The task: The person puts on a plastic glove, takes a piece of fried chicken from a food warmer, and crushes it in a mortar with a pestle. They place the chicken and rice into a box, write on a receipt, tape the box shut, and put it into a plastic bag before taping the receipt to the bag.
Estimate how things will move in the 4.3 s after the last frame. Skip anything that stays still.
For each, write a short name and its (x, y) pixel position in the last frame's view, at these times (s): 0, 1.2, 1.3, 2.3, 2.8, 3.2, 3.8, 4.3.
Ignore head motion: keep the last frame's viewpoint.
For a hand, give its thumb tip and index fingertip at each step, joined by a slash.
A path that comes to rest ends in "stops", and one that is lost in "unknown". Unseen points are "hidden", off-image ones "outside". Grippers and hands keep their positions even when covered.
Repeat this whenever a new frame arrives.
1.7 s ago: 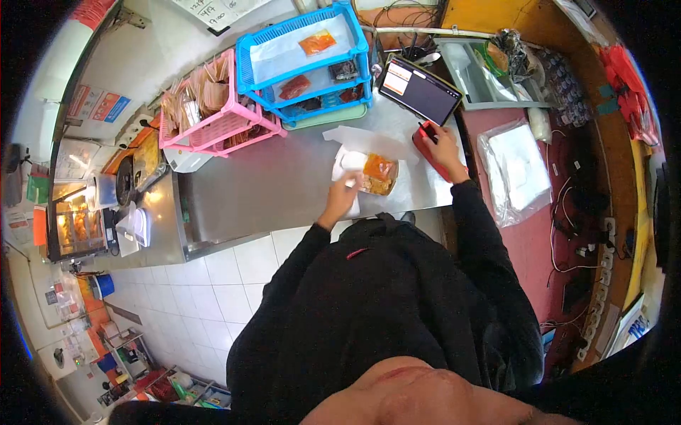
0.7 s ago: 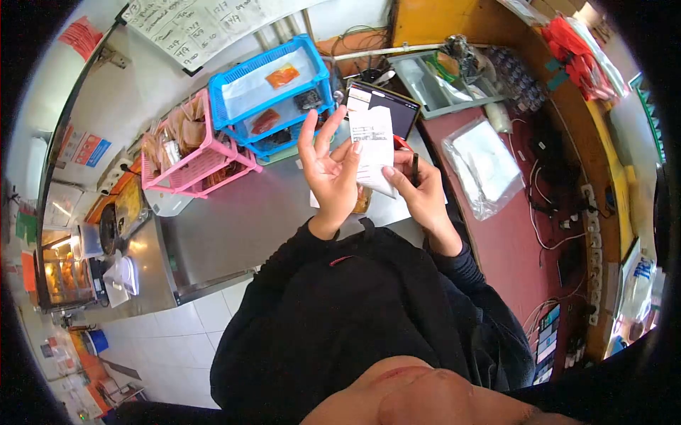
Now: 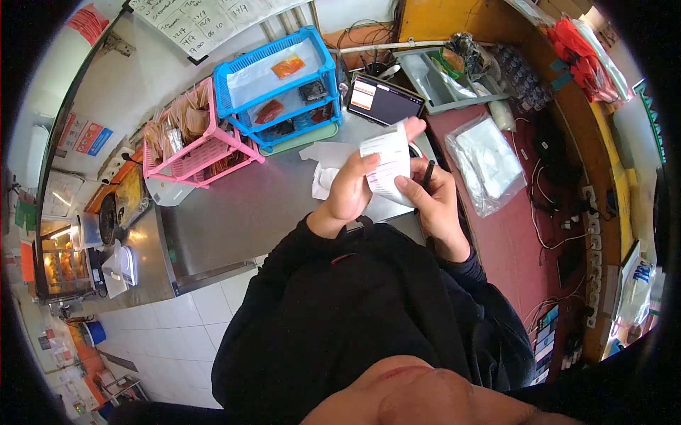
white paper receipt: (388, 161) (363, 151) (364, 149) (355, 140) (362, 140) (365, 140) (366, 154) (375, 161)
black pen: (428, 176) (405, 192) (406, 192) (397, 187) (403, 187) (410, 191) (503, 171) (483, 190)
left hand: (374, 150)/(411, 124) (334, 123)/(386, 97) (338, 126)/(388, 98) (333, 119)/(374, 90) unknown
right hand: (399, 181)/(392, 170) (378, 196)/(378, 217) (378, 195)/(378, 215) (370, 192)/(373, 204) (374, 191)/(376, 201) (385, 188)/(383, 199) (534, 177)/(488, 163) (463, 181)/(459, 164)

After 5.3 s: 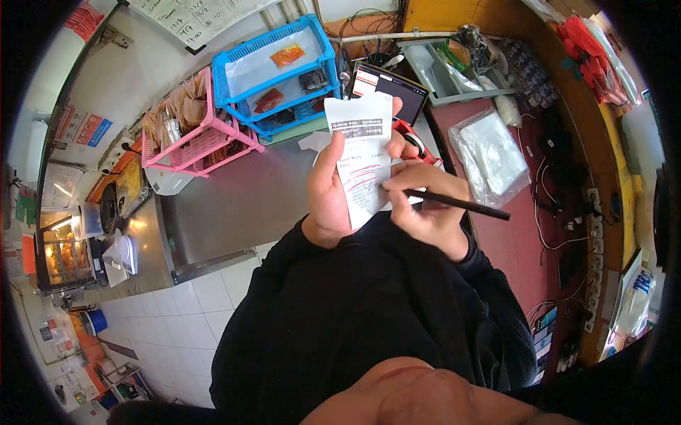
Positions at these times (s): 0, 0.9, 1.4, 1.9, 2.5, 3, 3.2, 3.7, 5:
red and white cardboard meal box: (316, 143) (316, 143) (316, 143) (316, 143) (291, 135) (311, 138) (320, 147) (337, 158) (344, 173)
white paper receipt: (362, 159) (349, 152) (339, 144) (265, 169) (287, 142) stops
black pen: (452, 202) (437, 198) (446, 124) (403, 126) hidden hidden hidden hidden hidden
left hand: (329, 129)/(391, 102) (318, 118)/(373, 92) (308, 114)/(353, 90) (248, 161)/(265, 154) (322, 138)/(326, 144) (330, 172)/(321, 159) (328, 180)/(320, 167) (329, 180)/(332, 180) (350, 212)/(361, 180)
right hand: (393, 188)/(397, 180) (381, 196)/(380, 189) (423, 113)/(420, 114) (396, 125)/(403, 120) (358, 150)/(363, 163) (361, 168)/(382, 148) (361, 181)/(390, 162) (374, 174)/(383, 171) (371, 213)/(359, 171)

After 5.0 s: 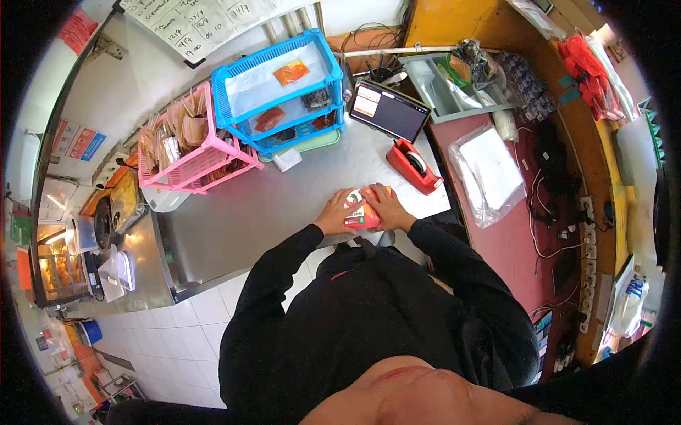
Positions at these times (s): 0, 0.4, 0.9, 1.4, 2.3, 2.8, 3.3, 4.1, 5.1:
red and white cardboard meal box: (362, 209) (361, 209) (362, 209) (363, 210) (363, 210) (363, 210) (362, 210) (371, 205) (371, 178)
left hand: (354, 232)/(365, 200) (350, 229)/(366, 218) (352, 228)/(366, 220) (354, 231)/(367, 218) (354, 233)/(366, 215) (353, 235)/(365, 214) (353, 233)/(365, 209) (365, 226)/(366, 187) (371, 203)/(353, 166)
right hand: (375, 233)/(363, 191) (380, 232)/(357, 204) (375, 229)/(358, 207) (370, 232)/(358, 206) (374, 232)/(359, 205) (372, 231)/(360, 204) (372, 230)/(361, 200) (426, 166)/(428, 172) (380, 199)/(380, 204)

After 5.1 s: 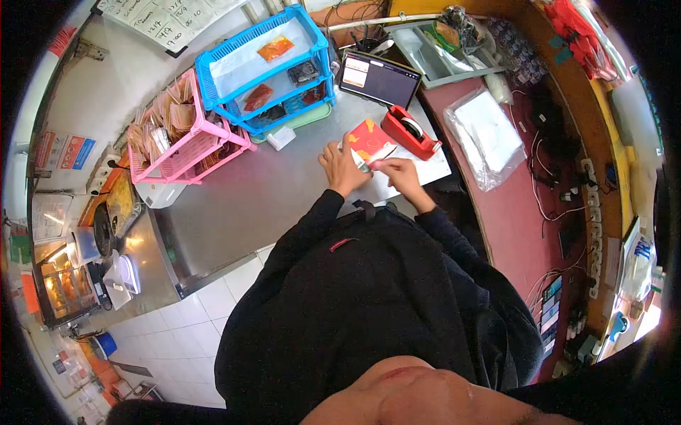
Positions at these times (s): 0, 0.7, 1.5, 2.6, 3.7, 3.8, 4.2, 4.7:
red and white cardboard meal box: (367, 145) (370, 159) (343, 172) (343, 172) (352, 166) stops
white paper receipt: (281, 137) (281, 137) (281, 137) (378, 185) (353, 172) stops
left hand: (370, 170)/(347, 134) (366, 162)/(377, 158) (326, 152)/(302, 141) (370, 175)/(378, 164) (358, 179)/(345, 158) (358, 179)/(345, 158) (359, 181)/(345, 158) (359, 184)/(337, 151)
right hand: (379, 165)/(379, 171) (405, 155)/(414, 144) (430, 179)/(440, 167) (379, 178)/(372, 163) (424, 136)/(426, 134) (420, 135)/(424, 134) (444, 157)/(446, 161) (369, 180)/(371, 182)

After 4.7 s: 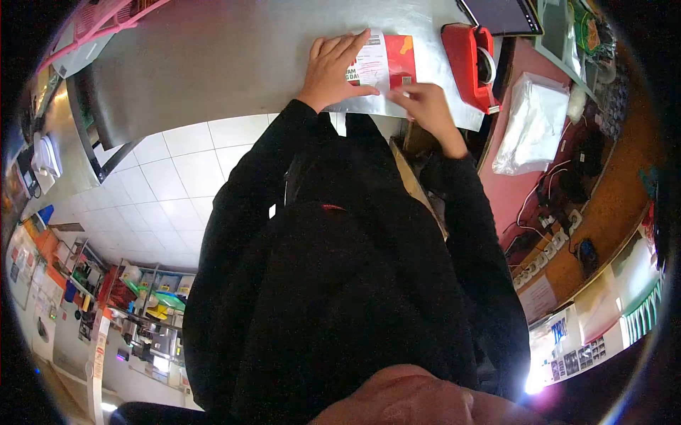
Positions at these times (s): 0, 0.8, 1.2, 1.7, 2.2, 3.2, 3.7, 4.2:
red and white cardboard meal box: (380, 62) (388, 62) (402, 67) (406, 70) (414, 80) (420, 86) (455, 202) (455, 202)
white paper receipt: (371, 63) (382, 62) (396, 67) (398, 69) (405, 79) (412, 89) (465, 197) (465, 197)
clear plastic bag: (532, 124) (532, 124) (532, 124) (532, 124) (529, 119) (553, 162) (541, 189) (528, 225)
left hand: (375, 92)/(370, 33) (377, 92)/(373, 34) (382, 92)/(383, 42) (383, 89)/(383, 47) (393, 92)/(390, 51) (394, 89)/(384, 50) (496, 155)/(500, 123) (522, 176)/(536, 158)
right hand: (393, 96)/(393, 96) (528, 129)/(531, 122) (523, 134)/(527, 133) (532, 133)/(530, 129) (533, 128)/(535, 129) (584, 194)/(582, 186) (566, 246)/(574, 220) (568, 320)/(578, 295)

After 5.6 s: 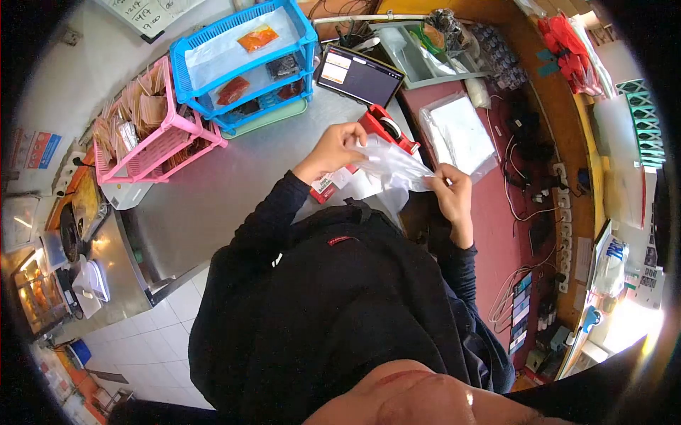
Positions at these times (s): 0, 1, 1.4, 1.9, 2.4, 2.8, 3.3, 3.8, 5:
red and white cardboard meal box: (331, 181) (331, 181) (331, 181) (331, 181) (331, 181) (331, 181) (331, 181) (320, 177) (258, 155)
white paper receipt: (339, 176) (339, 176) (339, 176) (339, 176) hidden hidden hidden (326, 174) (293, 147)
clear plastic bag: (389, 170) (366, 129) (372, 151) (350, 153) (385, 125) (361, 191) (294, 167) (264, 207) (271, 204)
left hand: (366, 163)/(364, 150) (318, 108)/(308, 120) (369, 130)/(370, 131) (342, 110)/(340, 110) (365, 98)/(371, 93) (254, 193)/(276, 180) (262, 200)/(253, 177) (259, 254)/(243, 236) (261, 228)/(252, 202)
right hand: (428, 179)/(437, 185) (425, 173)/(432, 179) (371, 150)/(375, 144) (373, 196)/(381, 193) (397, 121)/(403, 97) (455, 134)/(424, 114) (340, 149)/(337, 118) (362, 182)/(322, 154) (329, 172)/(302, 111)

